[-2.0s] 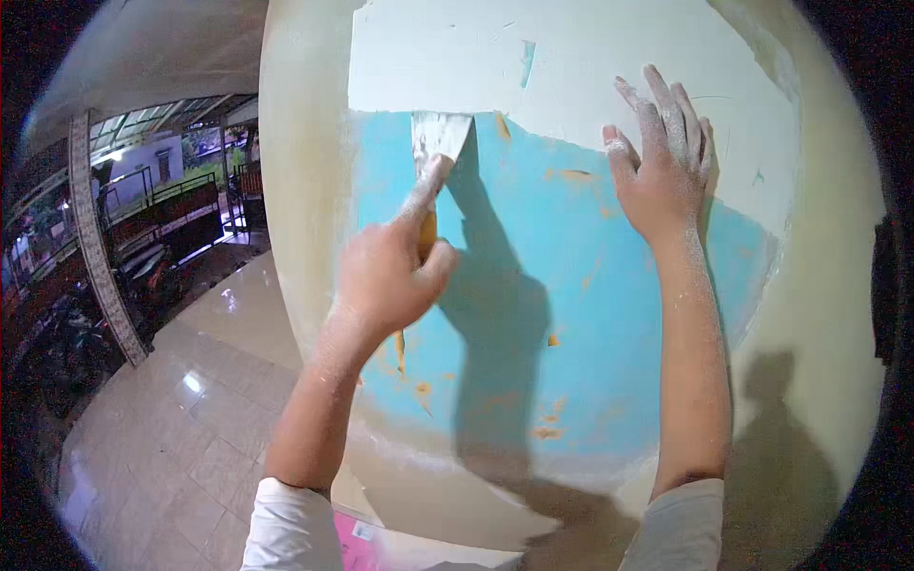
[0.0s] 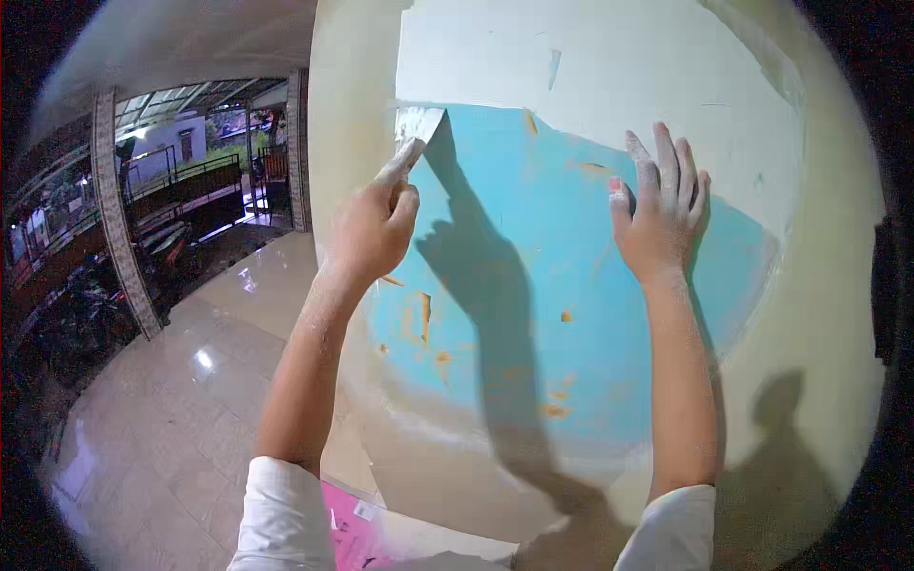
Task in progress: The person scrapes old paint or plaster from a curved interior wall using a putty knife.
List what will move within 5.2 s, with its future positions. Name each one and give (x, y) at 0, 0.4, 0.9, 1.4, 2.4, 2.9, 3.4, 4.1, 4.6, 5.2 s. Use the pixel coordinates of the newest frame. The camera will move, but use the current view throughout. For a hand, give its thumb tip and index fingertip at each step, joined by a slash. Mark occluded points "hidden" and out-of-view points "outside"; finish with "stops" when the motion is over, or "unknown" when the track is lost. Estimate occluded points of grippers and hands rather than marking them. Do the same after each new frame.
putty knife with yellow handle: (400, 167) (399, 165) (408, 167) (418, 163) (439, 165) (458, 174) (466, 163) (493, 161) (504, 159) (518, 159)
left hand: (403, 188)/(410, 147) (398, 187)/(404, 152) (415, 191)/(417, 145) (423, 195)/(422, 147) (440, 192)/(447, 146) (460, 201)/(465, 151) (469, 196)/(470, 139) (497, 198)/(492, 139) (518, 202)/(501, 135) (531, 201)/(512, 138)
right hand: (622, 182)/(633, 135) (617, 189)/(627, 140) (631, 148)/(633, 99) (624, 148)/(632, 101) (627, 151)/(631, 103) (619, 154)/(630, 107) (623, 152)/(630, 105) (622, 147)/(634, 102) (626, 149)/(632, 99) (618, 165)/(625, 115)

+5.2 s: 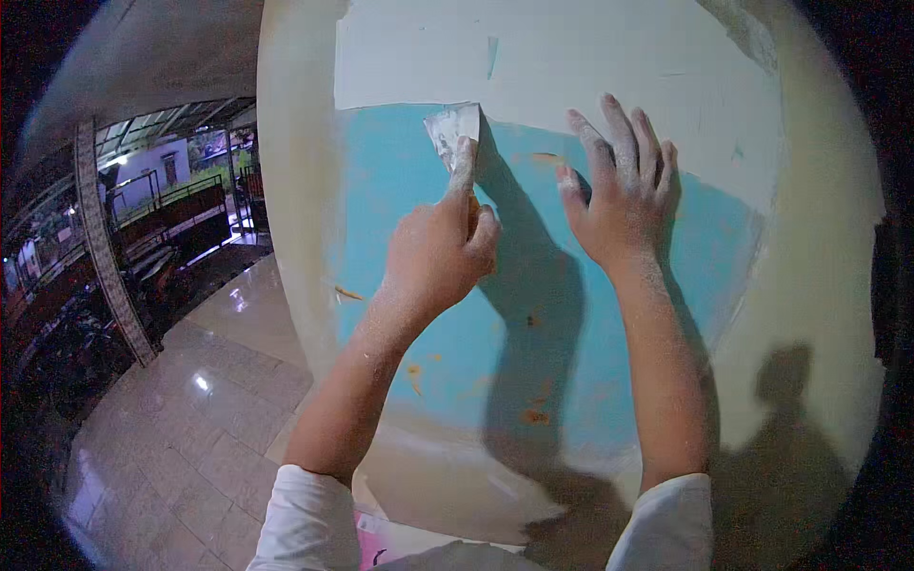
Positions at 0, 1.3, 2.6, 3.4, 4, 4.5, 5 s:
putty knife with yellow handle: (464, 174) (514, 189) (475, 217) (529, 216) (556, 231) (583, 211) (683, 255)
left hand: (480, 219)/(458, 152) (395, 190)/(377, 134) unknown
right hand: (576, 169)/(580, 113) (522, 241)/(527, 194) (451, 255)/(447, 251) (519, 252)/(506, 231) (556, 261)/(552, 245) (584, 249)/(583, 221) (678, 298)/(671, 282)

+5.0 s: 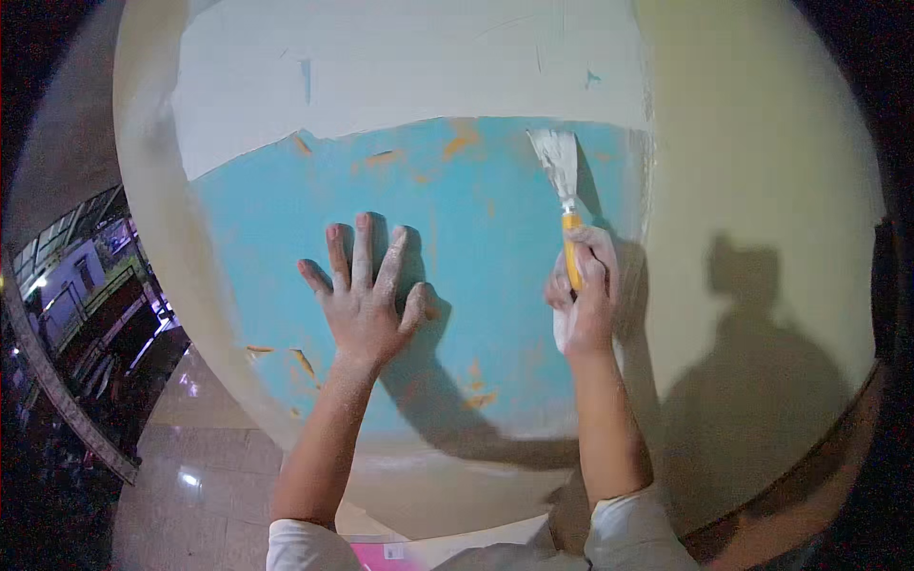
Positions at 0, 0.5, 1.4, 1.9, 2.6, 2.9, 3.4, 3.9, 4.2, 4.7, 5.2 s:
putty knife with yellow handle: (568, 204) (577, 196) (605, 198) (619, 191) (638, 184) (644, 178) (653, 203) (624, 182) (632, 180) (645, 183) (650, 189)
left hand: (414, 283)/(396, 230) (405, 284)/(381, 231) (377, 218)/(366, 154) (390, 193)/(378, 131) unknown
right hand: (576, 249)/(564, 236) (594, 235)/(584, 233) (626, 231)/(614, 228) (641, 229)/(628, 222) (660, 219)/(646, 212) (665, 210)/(657, 203) (668, 236)/(658, 230) (643, 214)/(632, 209) (652, 213)/(639, 209) (670, 217)/(654, 207) (675, 220)/(660, 209)

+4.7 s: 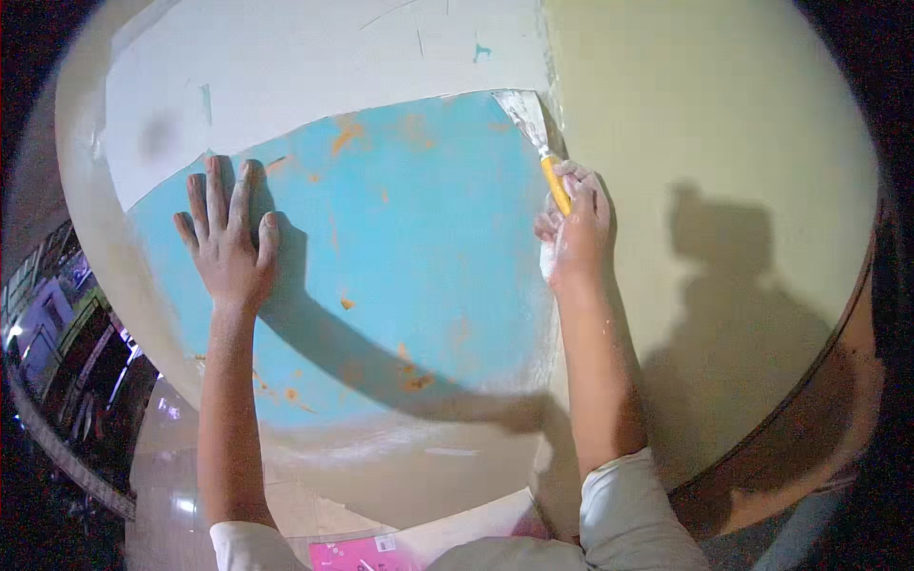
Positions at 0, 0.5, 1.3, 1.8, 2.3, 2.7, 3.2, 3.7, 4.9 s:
putty knife with yellow handle: (544, 150) (551, 155) (547, 150) (515, 157) (509, 165) (514, 156) (498, 170) (456, 195) (386, 197)
left hand: (262, 211)/(244, 160) (260, 214)/(242, 167) (260, 214)/(240, 165) (264, 211)/(243, 156) (268, 217)/(248, 161) (274, 218)/(251, 162) (274, 218)/(253, 157) (226, 219)/(200, 167) (233, 227)/(205, 176)
right hand: (574, 180)/(555, 172) (581, 182)/(564, 173) (575, 181)/(560, 176) (541, 191)/(526, 184) (533, 198)/(519, 195) (544, 190)/(529, 185) (522, 209)/(506, 205) (474, 252)/(465, 237) (403, 257)/(394, 242)

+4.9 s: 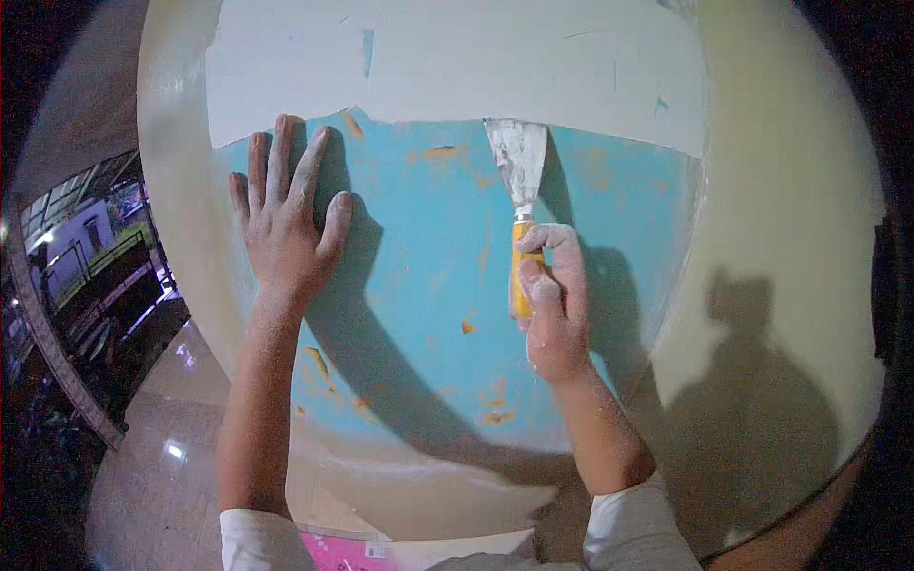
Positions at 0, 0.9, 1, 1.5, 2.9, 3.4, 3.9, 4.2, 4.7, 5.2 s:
putty knife with yellow handle: (523, 210) (497, 217) (493, 223) (478, 214) (442, 211) (467, 205) (512, 222) (552, 235) (566, 221) (583, 218)
left hand: (338, 196)/(323, 132) (349, 204)/(332, 139) stops
right hand: (526, 274)/(521, 257) (505, 278)/(496, 258) (501, 280)/(491, 261) (482, 268)/(475, 251) (427, 274)/(426, 241) (467, 259)/(454, 230) (527, 270)/(508, 245) (565, 285)/(547, 261) (577, 275)/(560, 248) (602, 269)/(584, 245)

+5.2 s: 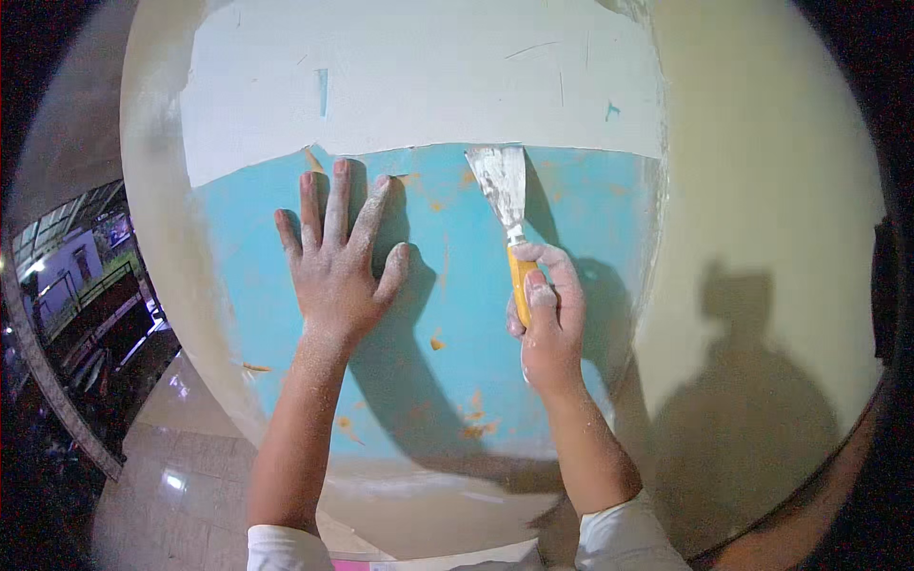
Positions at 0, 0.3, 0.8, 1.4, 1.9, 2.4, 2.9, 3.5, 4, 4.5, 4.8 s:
putty knife with yellow handle: (514, 231) (535, 218) (558, 242) (587, 213) (601, 233) (625, 212) (647, 222) (651, 220) (652, 220) (629, 224) (619, 228)
left hand: (394, 246)/(382, 179) (397, 243)/(379, 177) (387, 244)/(377, 178) (379, 237)/(365, 174) (378, 239)/(364, 177) (375, 233)/(359, 172) stops
right hand: (536, 279)/(517, 257) (554, 268)/(537, 244) (569, 284)/(562, 261) (595, 261)/(591, 233) (613, 271)/(606, 250) (638, 248)/(629, 233) (656, 253)/(648, 237) (666, 249)/(657, 233) (663, 251)/(655, 235) (641, 257)/(629, 240) (629, 267)/(623, 247)

